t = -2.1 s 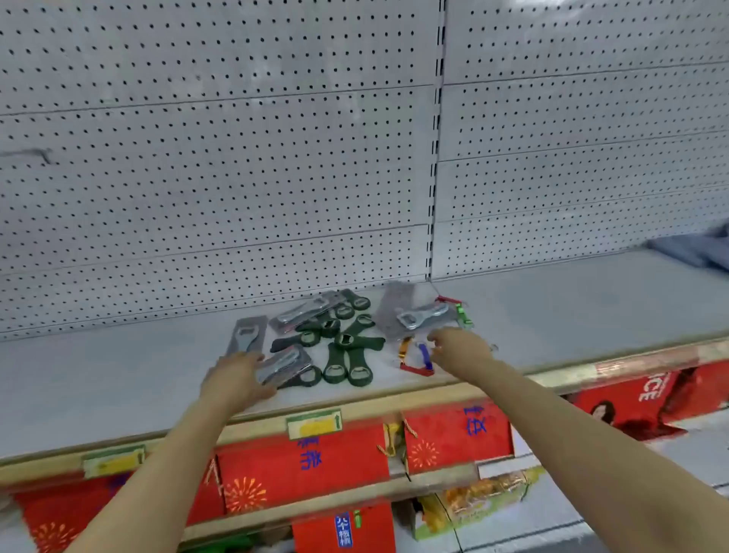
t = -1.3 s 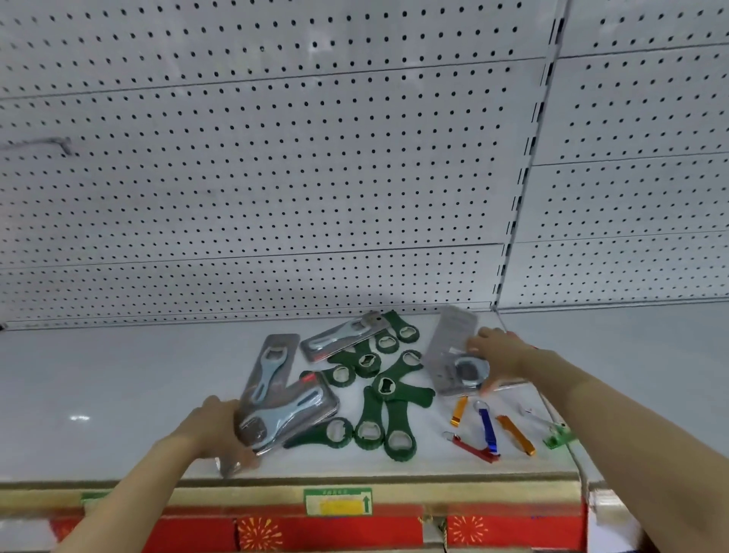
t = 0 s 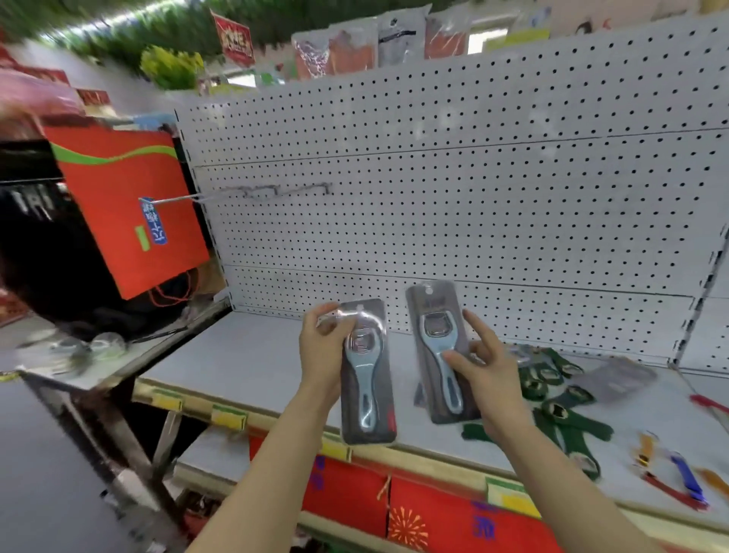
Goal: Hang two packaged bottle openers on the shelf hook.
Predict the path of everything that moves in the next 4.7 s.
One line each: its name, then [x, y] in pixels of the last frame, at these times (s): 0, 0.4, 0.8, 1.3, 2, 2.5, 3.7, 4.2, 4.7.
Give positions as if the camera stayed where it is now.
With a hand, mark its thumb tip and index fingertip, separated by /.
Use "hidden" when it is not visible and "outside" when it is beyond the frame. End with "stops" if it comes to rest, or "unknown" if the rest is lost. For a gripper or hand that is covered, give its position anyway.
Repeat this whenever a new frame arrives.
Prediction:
packaged light-blue bottle opener: [366, 372] [267, 348] [210, 302] [181, 269] [150, 245] [174, 241] hidden hidden hidden
packaged light-blue bottle opener: [441, 351] [320, 333] [263, 293] [212, 271] [149, 252] [140, 242] [176, 236] [179, 231] [167, 231]
left hand: [355, 320]/[341, 306] [259, 296]/[250, 279] [196, 256]/[183, 239] [165, 231]/[151, 217] [141, 209]/[131, 196] [171, 205]/[164, 196] [185, 220]/[179, 190] [188, 241]/[173, 212] [233, 291]/[232, 260]
right hand: [446, 352]/[462, 311] [327, 332]/[349, 291] [270, 294]/[286, 254] [218, 274]/[238, 238] [159, 258]/[179, 227] [153, 248]/[167, 216] [180, 242]/[192, 230] [213, 256]/[228, 237] [278, 284]/[294, 263]

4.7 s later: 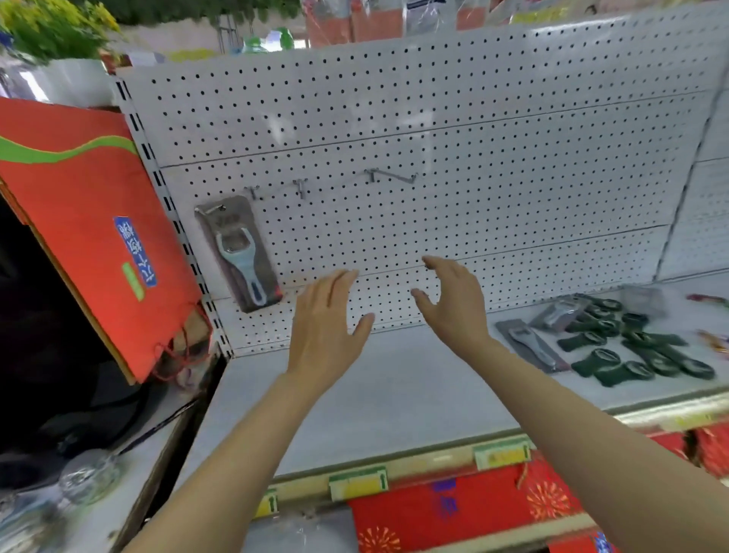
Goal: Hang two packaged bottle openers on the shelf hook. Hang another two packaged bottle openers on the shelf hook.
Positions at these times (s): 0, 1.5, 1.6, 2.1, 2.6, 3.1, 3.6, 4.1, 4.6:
packaged light-blue bottle opener: [558, 315] [558, 315] [558, 315] [558, 316] [555, 297] [567, 287] [546, 284] [485, 299] [316, 320]
packaged light-blue bottle opener: [644, 300] [644, 300] [644, 300] [644, 298] [660, 282] [661, 287] [626, 304] [578, 313] [419, 327]
left hand: [368, 312]/[351, 273] [575, 317]/[559, 303] [574, 316]/[553, 304] [581, 323]/[545, 313] [580, 299]/[549, 287] [589, 278]/[559, 273] [563, 284]/[534, 254] [506, 298]/[471, 269] [334, 318]/[287, 288]
right hand: [414, 289]/[425, 259] [699, 323]/[699, 308] [691, 318]/[692, 307] [643, 303]/[658, 305] [665, 289]/[658, 281] [671, 255]/[641, 272] [632, 284]/[640, 263] [575, 297]/[588, 260] [408, 315]/[434, 266]

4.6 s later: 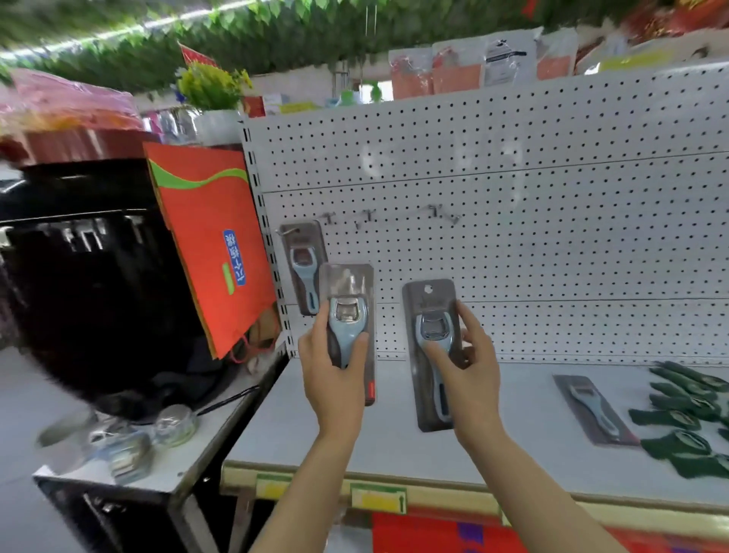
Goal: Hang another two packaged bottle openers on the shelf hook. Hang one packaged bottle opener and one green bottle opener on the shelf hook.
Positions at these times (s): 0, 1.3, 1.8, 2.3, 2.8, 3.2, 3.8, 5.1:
packaged light-blue bottle opener: [347, 331] [289, 273] hidden hidden hidden hidden hidden hidden
packaged light-blue bottle opener: [435, 353] [298, 303] [271, 286] [275, 285] [294, 277] [297, 260] stops
packaged light-blue bottle opener: [595, 409] [595, 409] [595, 409] [595, 409] [595, 409] [595, 409] hidden [576, 418]
left hand: [361, 331]/[326, 299] [300, 284]/[273, 249] [250, 248]/[247, 216] [269, 264]/[260, 227] [295, 264]/[284, 227] [283, 270]/[273, 238] [432, 364]/[439, 332] [607, 407]/[555, 390]
right hand: [426, 340]/[457, 299] [294, 293]/[324, 253] [267, 273]/[292, 238] [269, 273]/[294, 245] [290, 270]/[310, 238] [323, 279]/[334, 249] [529, 372]/[548, 344] outside

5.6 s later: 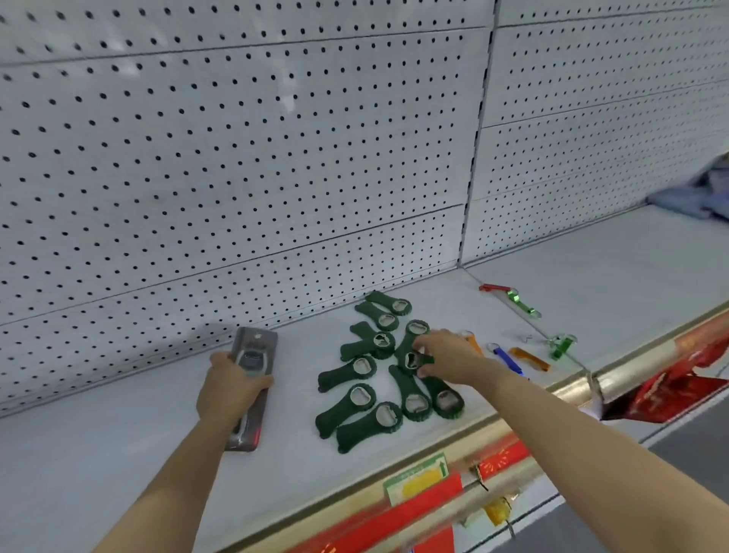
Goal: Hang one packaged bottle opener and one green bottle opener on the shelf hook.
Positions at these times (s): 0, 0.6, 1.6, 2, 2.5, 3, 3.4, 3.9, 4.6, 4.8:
packaged light-blue bottle opener: [251, 385] [190, 401] outside hidden hidden outside outside outside outside outside
green bottle opener: [417, 361] [374, 344] outside outside hidden hidden hidden hidden hidden hidden
left hand: [278, 378]/[237, 365] [213, 388]/[133, 357] unknown
right hand: [417, 372]/[414, 349] [378, 351]/[381, 328] outside outside outside unknown

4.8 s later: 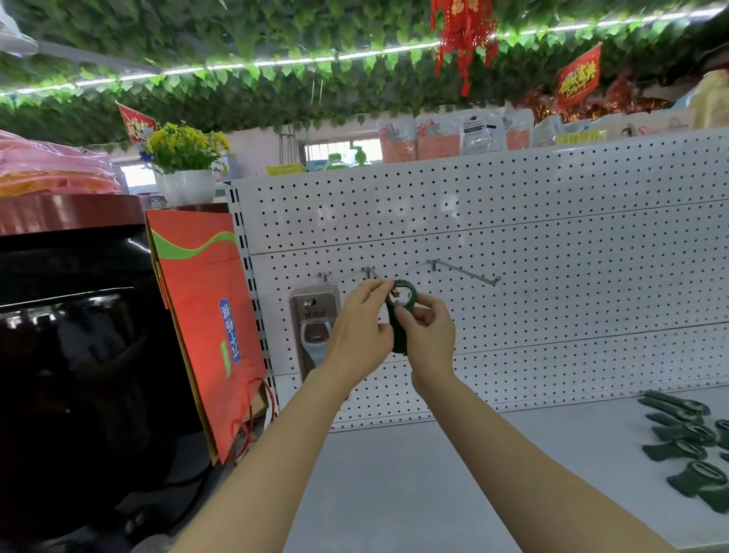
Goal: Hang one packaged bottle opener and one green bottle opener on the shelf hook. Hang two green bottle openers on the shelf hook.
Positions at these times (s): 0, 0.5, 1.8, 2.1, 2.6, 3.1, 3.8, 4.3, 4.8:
green bottle opener: [400, 311] [390, 300] hidden hidden hidden hidden [387, 302] stops
green bottle opener: outside outside outside outside [718, 503] [721, 469] [659, 420] [542, 391] [463, 343]
green bottle opener: hidden hidden hidden outside outside outside outside [602, 396] [517, 374]
left hand: [376, 321]/[388, 275] [392, 308]/[379, 272] [710, 490]/[690, 466] outside outside/[707, 474] [726, 480]/[713, 456] [656, 425]/[645, 391] [539, 393]/[534, 360] [460, 352]/[451, 315]
right hand: [398, 307]/[408, 296] [400, 307]/[401, 300] outside outside outside outside outside/[723, 390] [608, 396]/[598, 365] [518, 374]/[522, 339]

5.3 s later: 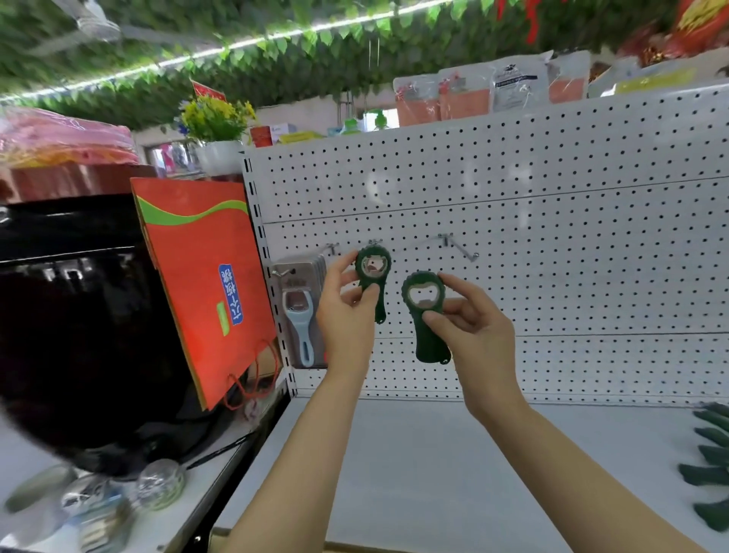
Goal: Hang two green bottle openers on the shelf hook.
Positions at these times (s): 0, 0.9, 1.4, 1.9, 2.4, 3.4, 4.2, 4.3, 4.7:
green bottle opener: [427, 314] [373, 286] [371, 284] [368, 277] stops
green bottle opener: outside outside outside outside outside [726, 501] [629, 455] [601, 436] [488, 372]
green bottle opener: outside outside outside outside outside outside [706, 477] [674, 450] [555, 383]
left hand: [374, 287]/[363, 249] [362, 291]/[354, 250] [339, 295]/[361, 253] [348, 286]/[352, 253] [500, 410]/[510, 395] outside/[710, 477] [625, 455]/[622, 424] [597, 436]/[594, 406] [485, 375]/[476, 345]
right hand: [427, 314]/[435, 277] [374, 289]/[382, 252] [369, 285]/[382, 258] [385, 285]/[400, 263] [602, 411]/[609, 392] outside [727, 486]/[701, 450] [693, 458]/[673, 422] [559, 389]/[563, 355]

